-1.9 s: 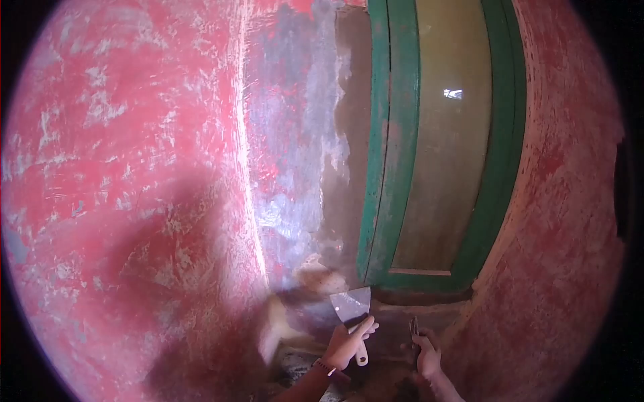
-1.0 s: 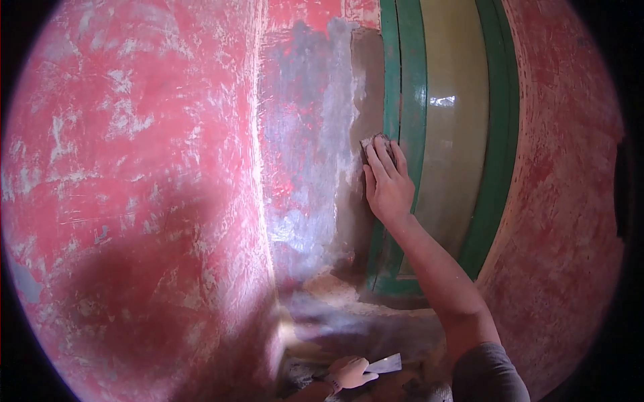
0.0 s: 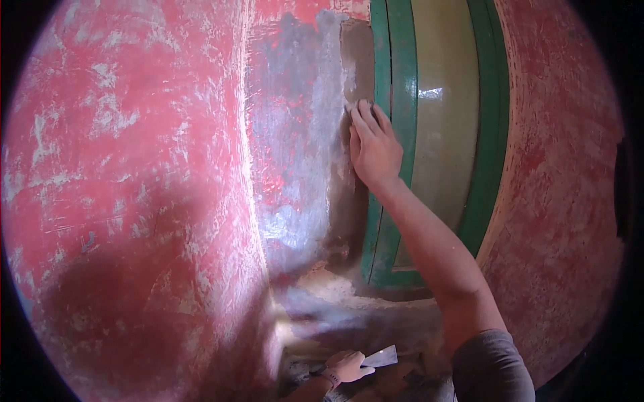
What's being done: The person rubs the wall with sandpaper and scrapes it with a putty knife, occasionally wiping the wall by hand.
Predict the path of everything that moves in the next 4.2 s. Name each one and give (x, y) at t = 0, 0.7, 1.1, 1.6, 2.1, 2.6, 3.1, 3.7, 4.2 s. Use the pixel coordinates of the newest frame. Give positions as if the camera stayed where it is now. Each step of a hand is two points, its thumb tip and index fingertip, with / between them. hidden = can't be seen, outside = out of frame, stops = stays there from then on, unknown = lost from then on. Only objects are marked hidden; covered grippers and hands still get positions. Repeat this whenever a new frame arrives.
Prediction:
folded piece of sandpaper: (361, 115) (358, 139) (357, 131) (358, 138) (358, 129) (358, 119) (358, 113) (356, 133) (358, 117)
right hand: (356, 131)/(355, 109) (355, 153)/(354, 132) (354, 145)/(353, 124) (354, 152)/(354, 132) (355, 145)/(354, 124) (355, 137)/(353, 114) (357, 135)/(351, 107) (353, 154)/(349, 127) (354, 136)/(355, 110)

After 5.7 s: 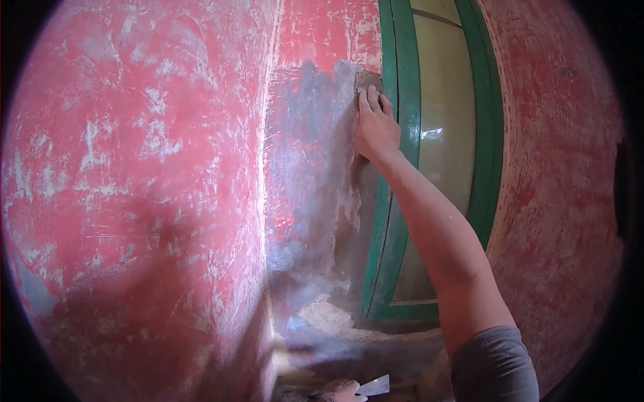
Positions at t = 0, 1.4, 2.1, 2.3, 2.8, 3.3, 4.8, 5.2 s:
folded piece of sandpaper: (368, 96) (363, 82) (363, 99) (367, 78) (365, 96) (365, 104) (374, 151) (373, 151)
right hand: (359, 115)/(365, 92) (360, 104)/(358, 77) (361, 120)/(359, 95) (360, 95)/(361, 74) (362, 119)/(360, 92) (362, 126)/(361, 98) (368, 172)/(372, 147) (368, 172)/(369, 146)

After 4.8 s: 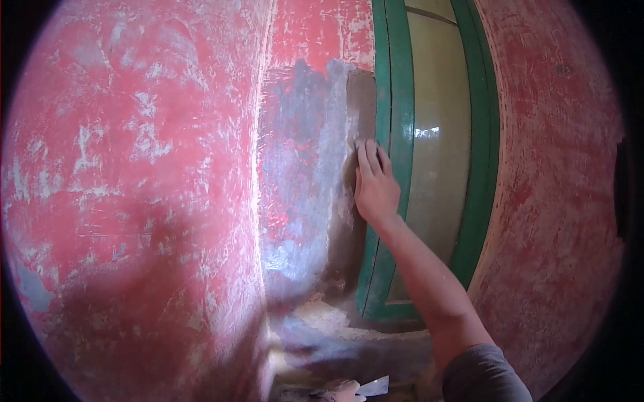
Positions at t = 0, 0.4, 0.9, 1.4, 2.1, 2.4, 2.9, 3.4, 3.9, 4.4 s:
folded piece of sandpaper: (366, 150) (366, 150) (363, 171) (359, 183) (364, 164) (359, 193) (357, 179) (357, 165) (354, 162) (360, 178)
right hand: (361, 171)/(364, 145) (360, 170)/(361, 145) (357, 190)/(360, 165) (356, 199)/(357, 176) (359, 183)/(361, 158) (356, 209)/(354, 186) (355, 196)/(351, 173) (350, 189)/(350, 163) (349, 183)/(347, 158) (356, 201)/(354, 174)

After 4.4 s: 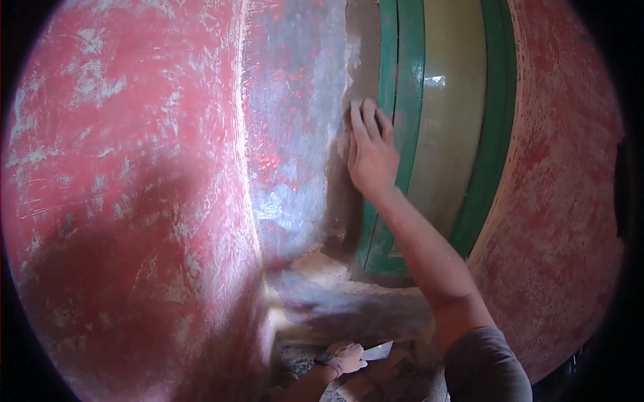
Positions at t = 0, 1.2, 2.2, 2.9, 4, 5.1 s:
metal putty knife: (369, 355) (375, 360) (375, 363) (376, 360) (380, 364) (381, 367)
folded piece of sandpaper: (363, 112) (357, 180) (362, 170) (341, 201) (346, 170) (335, 213)
left hand: (367, 364)/(355, 357) (367, 368)/(357, 361) (365, 369)/(360, 364) (365, 369)/(360, 363) (371, 373)/(362, 367) (371, 375)/(364, 369)
right hand: (358, 138)/(356, 107) (354, 199)/(349, 176) (356, 191)/(356, 164) (344, 220)/(334, 198) (345, 192)/(340, 168) (344, 231)/(327, 211)

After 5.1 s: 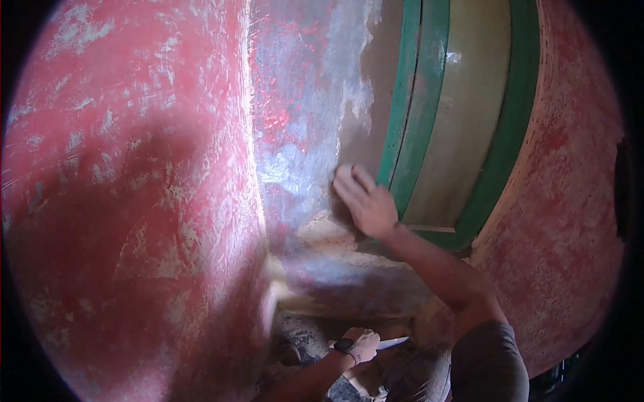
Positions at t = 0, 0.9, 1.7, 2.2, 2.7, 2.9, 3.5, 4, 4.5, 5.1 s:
folded piece of sandpaper: (346, 178) (344, 172) (384, 121) (386, 112) (386, 89) (380, 141) (380, 114) (357, 174) (348, 184) (359, 139)
right hand: (355, 198)/(338, 175) (357, 200)/(335, 179) (378, 149)/(380, 122) (379, 137)/(382, 108) (378, 119)/(381, 89) (374, 163)/(376, 136) (374, 139)/(376, 109) (354, 195)/(349, 167) (354, 206)/(343, 186) (357, 172)/(350, 146)

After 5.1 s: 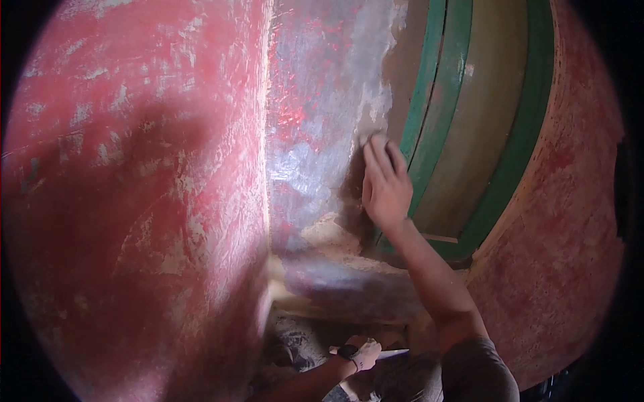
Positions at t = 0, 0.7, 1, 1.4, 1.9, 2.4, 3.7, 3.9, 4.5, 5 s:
metal putty knife: (385, 354) (386, 352) (385, 352) (386, 353) (385, 353) (385, 351) (346, 327) (326, 284) (304, 258) (345, 280)
folded piece of sandpaper: (374, 143) (346, 192) (383, 143) (385, 149) (396, 140) (395, 150) (375, 208) (375, 211) (380, 216) (371, 286)
left hand: (371, 361)/(366, 355) (371, 360)/(366, 354) (371, 360)/(366, 353) (371, 360)/(366, 354) (371, 360)/(366, 354) (369, 358)/(365, 353) (348, 327)/(335, 322) (333, 296)/(315, 295) (322, 259)/(324, 260) (360, 281)/(366, 273)
right hand: (369, 176)/(365, 149) (357, 214)/(347, 191) (376, 171)/(378, 141) (380, 175)/(382, 147) (384, 165)/(389, 141) (378, 174)/(388, 150) (366, 237)/(369, 207) (363, 238)/(371, 209) (376, 236)/(383, 207) (382, 288)/(378, 271)

